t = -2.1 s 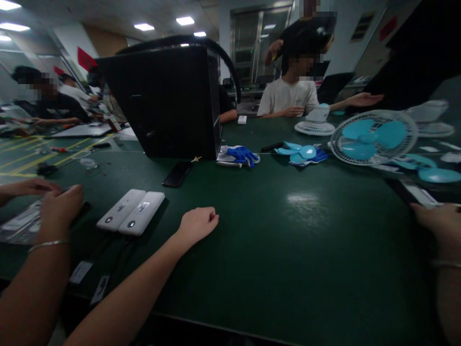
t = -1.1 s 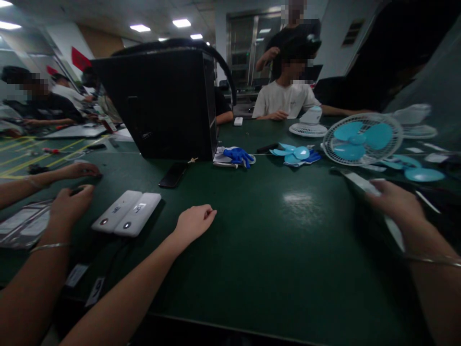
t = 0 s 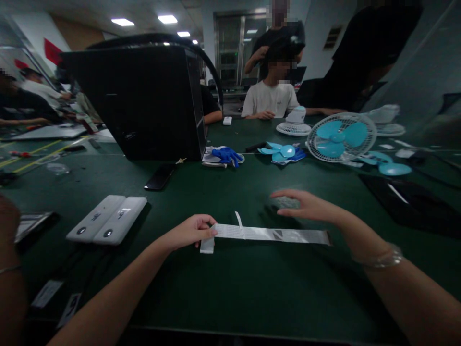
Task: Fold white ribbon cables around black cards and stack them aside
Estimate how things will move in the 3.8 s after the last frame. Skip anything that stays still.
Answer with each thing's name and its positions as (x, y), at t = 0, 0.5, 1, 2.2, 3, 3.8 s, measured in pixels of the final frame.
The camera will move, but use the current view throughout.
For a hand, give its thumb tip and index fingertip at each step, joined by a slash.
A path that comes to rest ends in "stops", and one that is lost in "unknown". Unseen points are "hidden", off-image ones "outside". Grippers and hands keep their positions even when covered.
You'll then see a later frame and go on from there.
white ribbon cable: (265, 234) (267, 235) (268, 236) (270, 256) (243, 228) (242, 228)
flat black card: (405, 201) (405, 196) (400, 195) (240, 215) stops
left hand: (219, 232)/(218, 232) (220, 241)/(219, 235) (217, 255)/(221, 232) (219, 243)/(218, 242) (218, 226)/(217, 221) (219, 228)/(212, 227)
right hand: (287, 206)/(277, 195) (374, 192)/(401, 199) (372, 190)/(403, 195) (256, 244)/(241, 222) (255, 233)/(241, 229) (254, 240)/(238, 231)

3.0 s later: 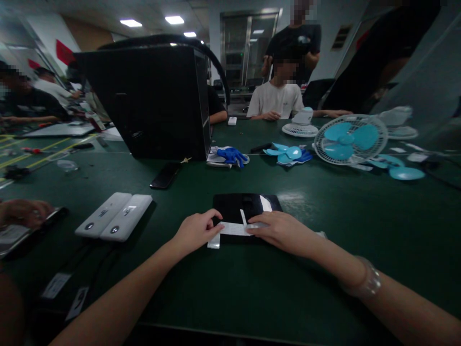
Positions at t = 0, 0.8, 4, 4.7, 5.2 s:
white ribbon cable: (249, 230) (247, 229) hidden (302, 185) (257, 237)
left hand: (223, 227)/(221, 221) (224, 228)/(217, 227) (203, 218)/(199, 223) (209, 205)/(213, 205) (225, 245)/(227, 243)

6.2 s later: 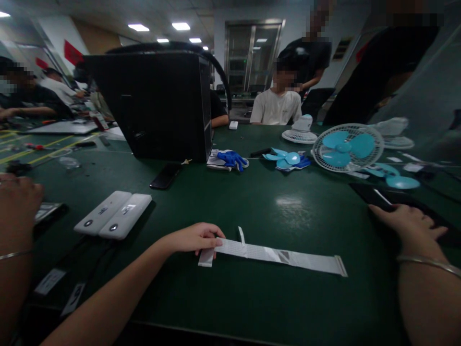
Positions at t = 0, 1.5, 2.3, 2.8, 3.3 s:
white ribbon cable: (272, 255) (251, 243) (240, 239) (242, 239) (251, 238)
flat black card: (402, 210) (236, 225) stops
left hand: (222, 243)/(225, 243) (221, 239)/(219, 242) (219, 237)/(214, 234) (220, 236)/(211, 235) (207, 204)/(199, 217)
right hand: (370, 201)/(397, 206) (255, 253)/(239, 232) (251, 244)/(238, 240) (250, 250)/(237, 240) (256, 259)/(239, 220)

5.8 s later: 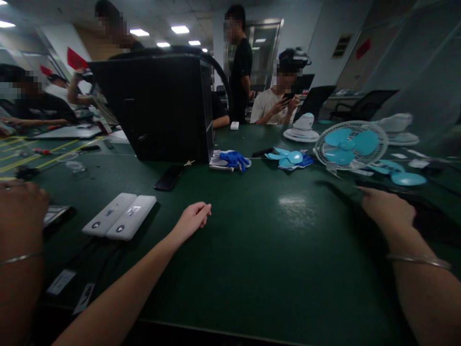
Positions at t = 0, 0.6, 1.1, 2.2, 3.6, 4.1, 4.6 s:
white ribbon cable: hidden (260, 228) (275, 241) (278, 250) (250, 224) (250, 224) (254, 225)
flat black card: (414, 210) (414, 210) (414, 210) (340, 196) (251, 212) stops
left hand: (212, 206)/(210, 215) (225, 231)/(230, 218) (226, 241)/(233, 236) (223, 249)/(234, 242) (224, 224)/(226, 217) (225, 232)/(231, 223) (225, 229)/(227, 225)
right hand: (363, 195)/(359, 192) (272, 236)/(256, 230) (335, 193)/(344, 183) (322, 197)/(333, 191) (264, 232)/(248, 223) (265, 229)/(249, 223) (261, 237)/(249, 224)

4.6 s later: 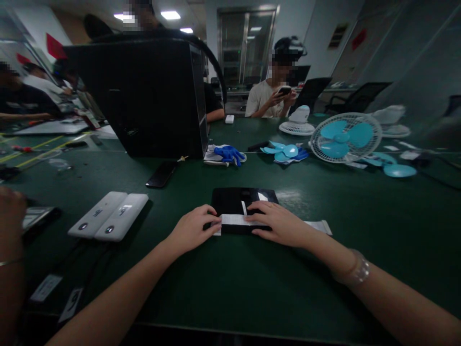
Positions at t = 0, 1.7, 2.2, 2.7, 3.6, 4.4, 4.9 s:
white ribbon cable: (249, 221) (356, 188) (391, 195) (381, 188) (256, 222) (266, 238) (266, 238)
flat black card: (246, 208) (380, 194) (424, 206) (424, 207) (424, 207) (417, 205) (418, 205)
left hand: (220, 226)/(221, 222) (213, 210)/(206, 220) (213, 210)/(206, 220) (213, 210)/(206, 220) (220, 227)/(218, 228) (222, 239)/(213, 243) (222, 240)/(214, 244)
right hand: (256, 233)/(244, 220) (351, 190)/(373, 189) (384, 197)/(405, 205) (386, 193)/(390, 199) (263, 232)/(246, 213) (369, 191)/(395, 194) (367, 194)/(387, 198)

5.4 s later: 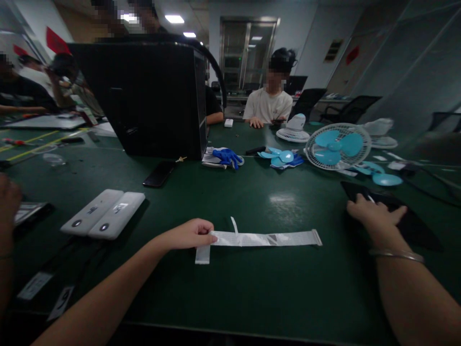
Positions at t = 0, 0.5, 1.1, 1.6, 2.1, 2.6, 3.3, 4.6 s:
white ribbon cable: (261, 239) (260, 240) (262, 244) (261, 256) (242, 228) (241, 228) (252, 229) (335, 194)
flat black card: (392, 212) (382, 212) (274, 200) (238, 218) (240, 213) (240, 213) (239, 214) (348, 201)
left hand: (218, 240)/(211, 244) (219, 237)/(211, 244) (220, 245)/(217, 248) (220, 246)/(216, 250) (217, 226)/(219, 224) (217, 226)/(219, 219) (205, 207)/(202, 216) (207, 211)/(201, 219)

